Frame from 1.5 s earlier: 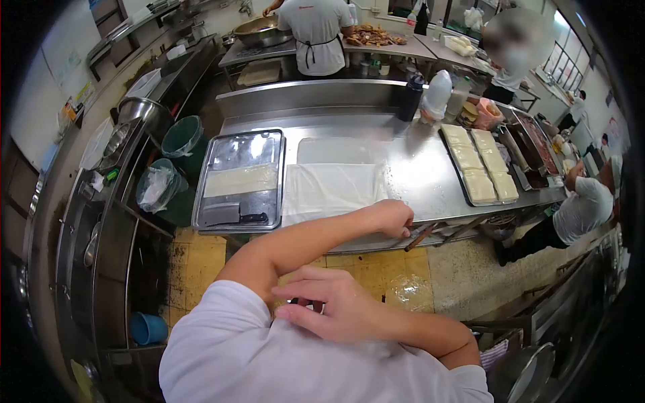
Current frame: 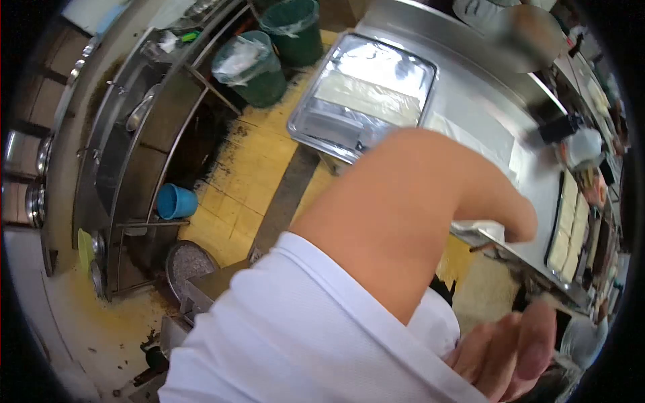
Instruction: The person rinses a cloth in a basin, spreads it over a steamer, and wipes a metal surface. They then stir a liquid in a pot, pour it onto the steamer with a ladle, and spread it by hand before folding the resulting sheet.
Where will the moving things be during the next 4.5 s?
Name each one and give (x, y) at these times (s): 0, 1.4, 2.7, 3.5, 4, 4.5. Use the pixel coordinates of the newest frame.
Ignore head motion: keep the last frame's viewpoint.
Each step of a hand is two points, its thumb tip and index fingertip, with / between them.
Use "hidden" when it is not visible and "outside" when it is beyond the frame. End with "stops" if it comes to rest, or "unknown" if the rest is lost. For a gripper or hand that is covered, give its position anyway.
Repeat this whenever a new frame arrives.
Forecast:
large white steaming cloth: (474, 139) (471, 174) (454, 264) (291, 367) outside (211, 382)
left hand: (504, 230)/(507, 229) (454, 185)/(450, 181) (415, 313)/(404, 305) (279, 398)/(270, 397) outside (222, 383)/(231, 384)
right hand: outside/(476, 375) (466, 228)/(484, 207) (438, 355)/(438, 354) (289, 372)/(302, 390) (169, 382)/(171, 383) (184, 353)/(183, 359)

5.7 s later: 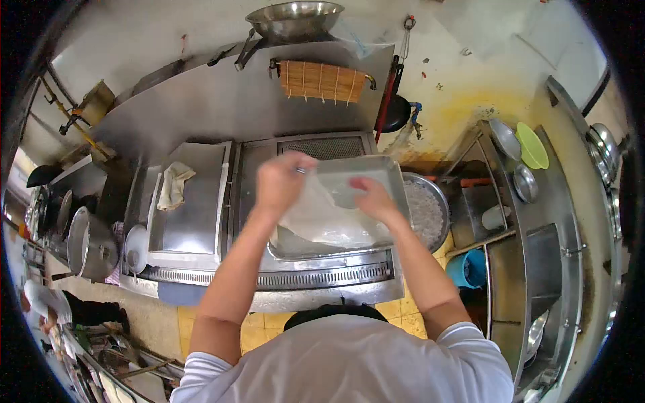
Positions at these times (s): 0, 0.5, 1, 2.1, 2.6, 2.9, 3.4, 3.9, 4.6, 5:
large white steaming cloth: (322, 217) (333, 216) (334, 225) (319, 232) (318, 210) (338, 236) (337, 238) (324, 222) (320, 215) (324, 239)
left hand: (302, 166)/(310, 160) (314, 175)/(323, 168) (310, 194)/(317, 187) (304, 240)/(297, 238) (272, 176)/(279, 162) (327, 202)/(334, 193) (314, 204)/(326, 190) (249, 212)/(244, 213) (307, 172)/(310, 159) (318, 206)/(325, 196)
right hand: (358, 194)/(352, 183) (360, 192)/(355, 183) (353, 197)/(348, 189) (371, 231)/(372, 228) (364, 211)/(362, 208) (342, 205)/(338, 196) (334, 205)/(329, 193) (402, 198)/(402, 199) (357, 209)/(352, 205) (331, 213)/(325, 209)

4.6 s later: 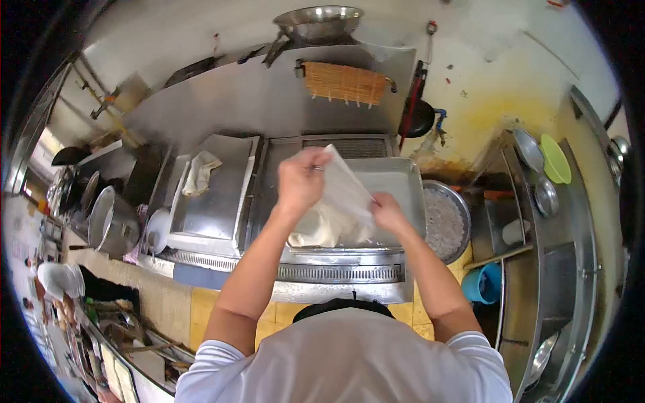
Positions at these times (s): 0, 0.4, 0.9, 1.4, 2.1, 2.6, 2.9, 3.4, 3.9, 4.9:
large white steaming cloth: (333, 207) (334, 230) (338, 227) (336, 202) (326, 215) (353, 227) (330, 208) (351, 225) (346, 199) (331, 209)
left hand: (321, 162)/(324, 151) (331, 197)/(338, 188) (321, 235)/(315, 233) (312, 156)/(319, 148) (282, 186)/(284, 183) (347, 209)/(346, 207) (288, 164)/(288, 163) (363, 203)/(360, 188) (321, 149)/(324, 143) (288, 180)/(296, 167)
right hand: (370, 205)/(366, 202) (344, 206)/(339, 202) (383, 240)/(385, 234) (367, 202)/(366, 202) (384, 226)/(385, 227) (363, 210)/(359, 203) (379, 217)/(378, 219) (367, 187)/(364, 187) (379, 204)/(377, 201) (377, 209)/(373, 207)

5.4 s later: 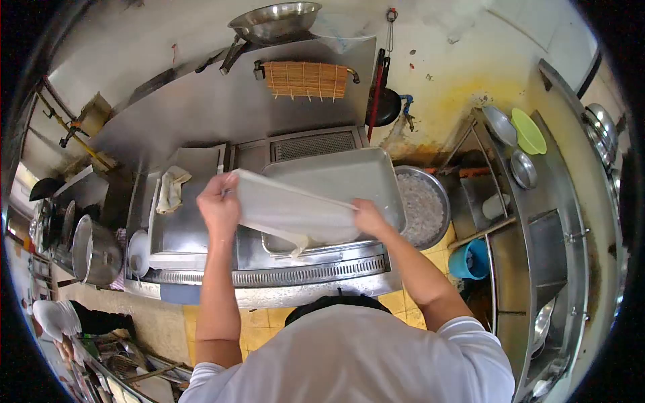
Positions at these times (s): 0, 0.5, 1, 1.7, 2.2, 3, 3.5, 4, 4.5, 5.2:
large white steaming cloth: (295, 211) (330, 230) (321, 225) (340, 196) (330, 215) (329, 191) (323, 197) (323, 197) (323, 197) hidden
left hand: (233, 185)/(237, 175) (302, 219)/(300, 219) (286, 198)/(289, 191) (270, 205)/(263, 207) (244, 205)/(242, 206) (278, 238)/(279, 233) (291, 284)/(286, 278) (254, 342)/(251, 339) (218, 401)/(217, 401) outside
right hand: (354, 213)/(350, 205) (363, 218)/(364, 212) (352, 207)/(351, 203) (419, 123)/(415, 135) (416, 172)/(416, 178) (385, 219)/(387, 216) (331, 257)/(331, 248) (270, 313)/(264, 306) (200, 384)/(195, 380) outside

